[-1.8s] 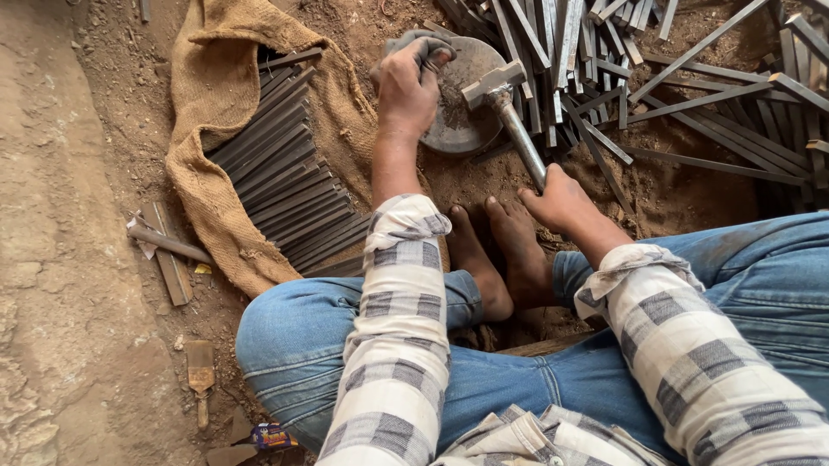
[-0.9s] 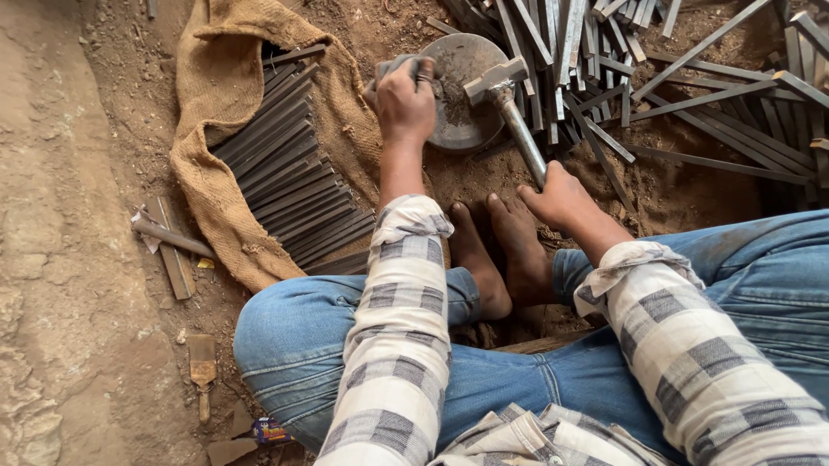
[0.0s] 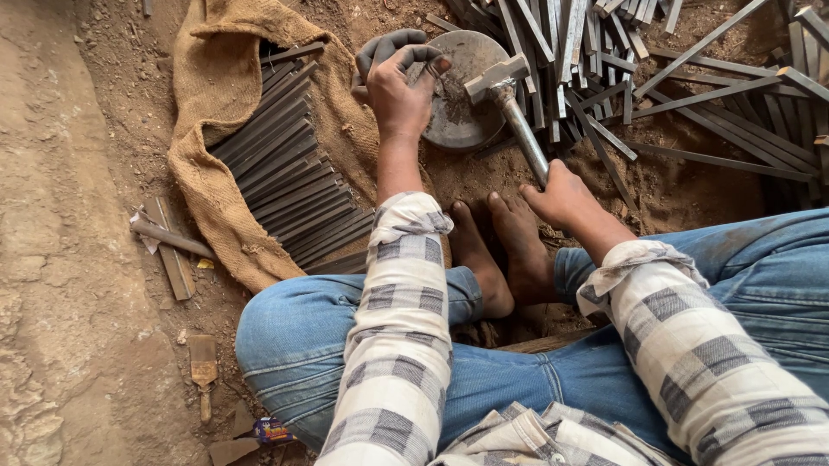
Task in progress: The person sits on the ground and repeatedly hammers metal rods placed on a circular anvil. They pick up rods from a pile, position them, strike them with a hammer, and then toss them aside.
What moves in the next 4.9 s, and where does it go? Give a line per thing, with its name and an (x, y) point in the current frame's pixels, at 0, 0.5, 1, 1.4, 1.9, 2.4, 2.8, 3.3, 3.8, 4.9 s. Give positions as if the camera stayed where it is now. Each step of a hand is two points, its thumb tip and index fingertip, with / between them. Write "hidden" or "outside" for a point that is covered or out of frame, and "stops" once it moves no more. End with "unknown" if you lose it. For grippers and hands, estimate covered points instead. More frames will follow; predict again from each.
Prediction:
left hand: (451, 60)/(435, 59) (456, 51)/(442, 52) (463, 87)/(434, 48) (463, 109)/(422, 68) (458, 89)/(446, 92) (429, 62)/(431, 73) (447, 52)/(428, 67) (440, 62)/(432, 62) (457, 72)/(437, 70) (450, 93)/(394, 74)

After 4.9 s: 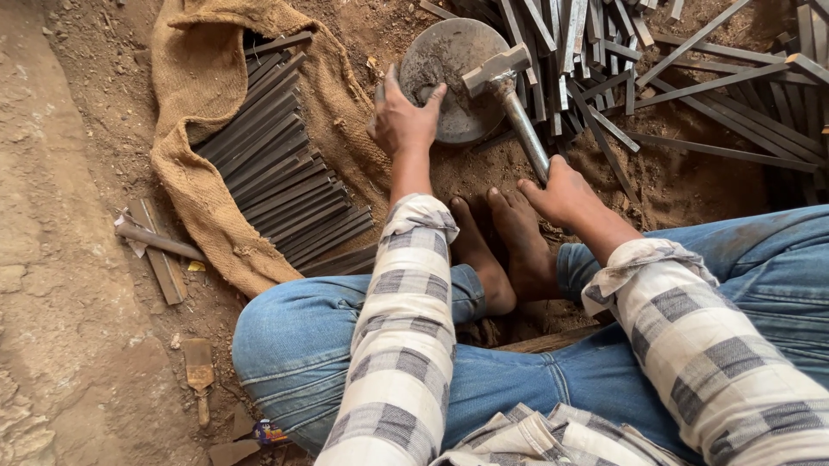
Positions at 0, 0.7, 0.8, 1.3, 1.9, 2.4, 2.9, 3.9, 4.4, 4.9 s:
steel hammer with shiny handle: (519, 119) (517, 120) (526, 118) (544, 127) (530, 125) (540, 117) (539, 118) (532, 107) (541, 93) (532, 56)
square metal rod: hidden hidden hidden hidden hidden hidden (333, 69) (470, 102) (487, 90) (477, 74)
right hand: (523, 184)/(550, 179) (522, 187)/(551, 176) (531, 186)/(560, 173) (552, 186)/(571, 163) (540, 177)/(561, 160) (553, 168)/(569, 156) (546, 168)/(567, 156) (541, 152)/(560, 152) (549, 138)/(560, 135) (542, 125)/(562, 98)

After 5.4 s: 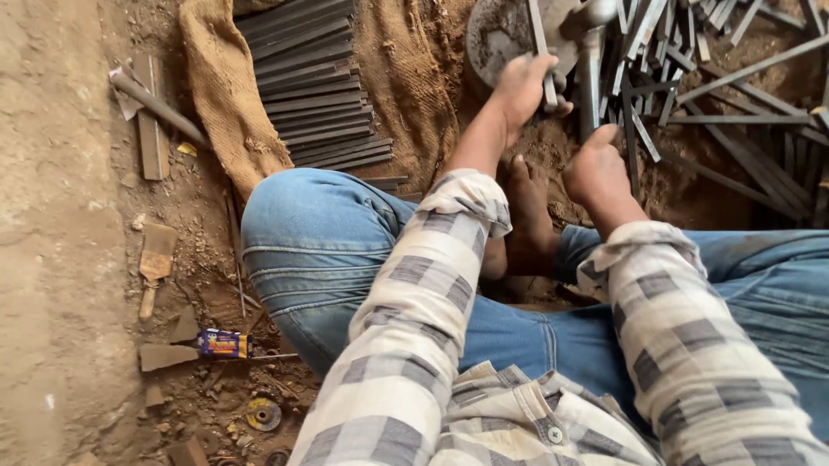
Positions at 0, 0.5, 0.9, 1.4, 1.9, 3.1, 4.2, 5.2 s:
steel hammer with shiny handle: (589, 78) (628, 10) (576, 63) (575, 83) (572, 88) (589, 82) (557, 51) (588, 57)
square metal rod: (539, 41) (512, 70) (513, 81) outside (527, 56) (512, 47) (515, 73) (534, 50)
left hand: (545, 65)/(550, 79) (506, 144)/(494, 137) (510, 141)/(492, 132) (544, 19)/outside (531, 63)/(549, 62) (521, 79)/(515, 87) (518, 116)/(505, 129) (527, 56)/(553, 65)
right hand: (575, 154)/(617, 127) (578, 94)/(601, 86) (568, 125)/(597, 109) (565, 143)/(590, 141) (558, 147)/(574, 146) (569, 151)/(612, 124) (564, 98)/(573, 106) (576, 102)/(573, 115)

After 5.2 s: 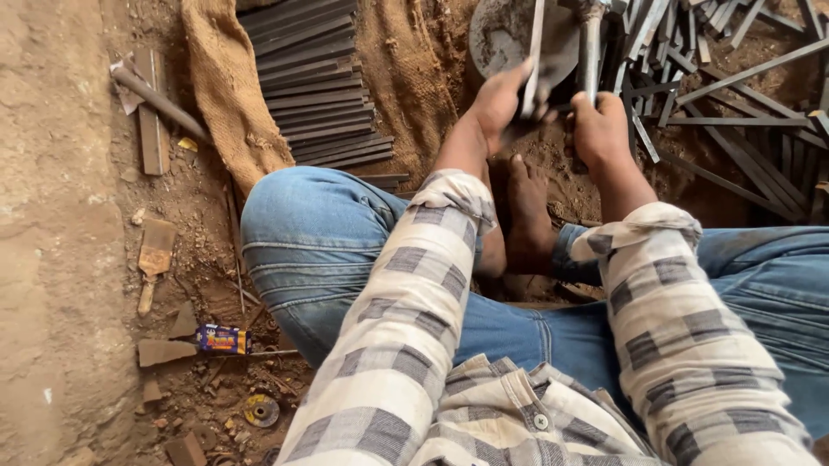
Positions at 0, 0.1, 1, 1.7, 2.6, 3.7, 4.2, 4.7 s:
steel hammer with shiny handle: (589, 54) (605, 47) (681, 17) (584, 69) (567, 94) (599, 118) (593, 114) (599, 120)
square metal rod: (535, 49) (532, 50) (507, 86) (510, 63) hidden hidden hidden hidden
left hand: (529, 55)/(554, 64) (521, 86)/(506, 93) (486, 134)/(479, 125) (499, 103)/(483, 116) (378, 71)/(358, 75) (375, 94)/(374, 89) (386, 105)/(384, 92) (382, 110)/(379, 98)
right hand: (578, 99)/(576, 113) (588, 94)/(598, 97) (619, 95)/(639, 85) (575, 134)/(615, 112) (561, 152)/(588, 145) (589, 164)/(612, 162) (586, 159)/(606, 159) (587, 158)/(606, 158)

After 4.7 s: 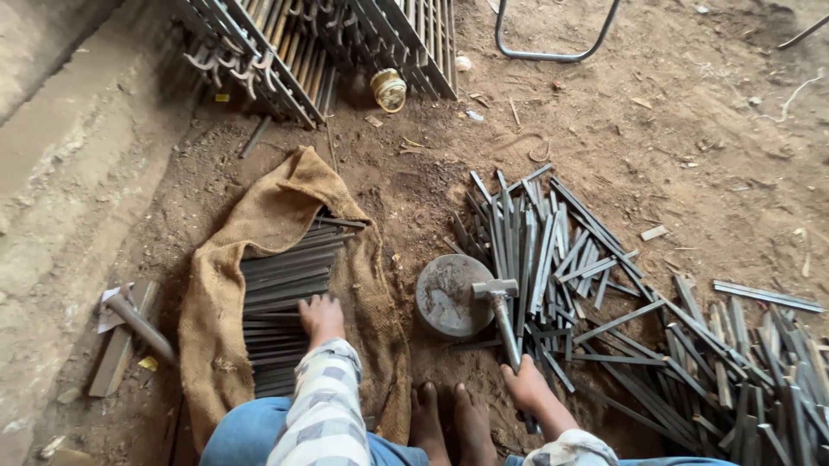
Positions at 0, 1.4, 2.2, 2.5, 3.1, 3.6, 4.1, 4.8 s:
steel hammer with shiny handle: (506, 333) (495, 309) (501, 305) (524, 283) (501, 294) (497, 303) (563, 284) (497, 305)
square metal rod: hidden (458, 270) (466, 274) (455, 286) (452, 278) (453, 277) (457, 289) (458, 288)
left hand: (334, 316)/(333, 306) (433, 320)/(425, 324) (459, 298)/(480, 302) (445, 321)/(436, 331) (441, 310)/(439, 326) (443, 319)/(434, 320) (439, 335)/(431, 317) (456, 291)/(471, 306)
right hand: (502, 363)/(518, 364) (489, 348)/(506, 351) (493, 326)/(494, 337) (508, 308)/(518, 309) (502, 345)/(523, 328) (491, 340)/(504, 338) (511, 303)/(530, 283) (494, 348)/(512, 340)

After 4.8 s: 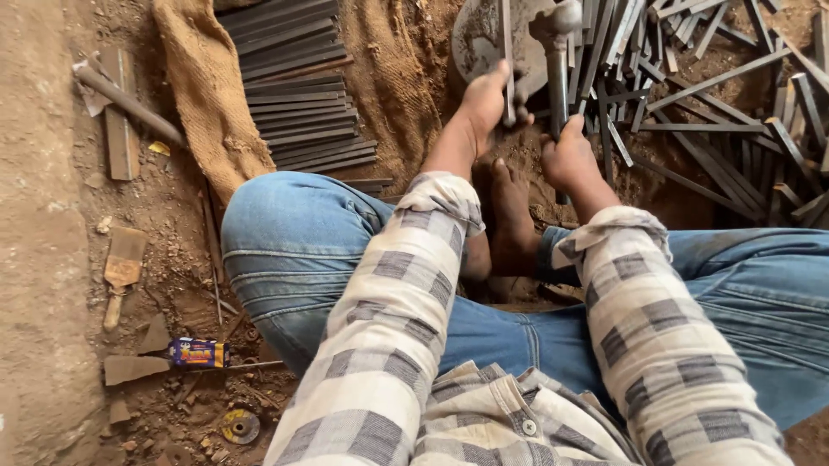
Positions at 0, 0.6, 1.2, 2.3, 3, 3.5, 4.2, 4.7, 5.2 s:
steel hammer with shiny handle: (558, 80) outside (755, 15) (554, 98) (559, 83) (685, 35) (558, 76) (557, 109) hidden
square metal rod: (508, 58) (500, 61) (494, 69) hidden (518, 31) (496, 59) (487, 59) (496, 98) (490, 105)
left hand: (504, 63)/(523, 85) (485, 97)/(472, 121) (480, 113)/(467, 113) (458, 23)/(473, 24) (504, 43)/(530, 35) (487, 89)/(477, 106) (490, 71)/(489, 90) (504, 112)/(485, 110) (496, 95)/(488, 121)
right hand: (548, 136)/(572, 126) (646, 53)/(636, 40) (671, 62)/(666, 47) (546, 133)/(558, 145) (552, 106)/(541, 123) (658, 31)/(670, 8) (548, 125)/(589, 100) (544, 122)/(559, 123) unknown

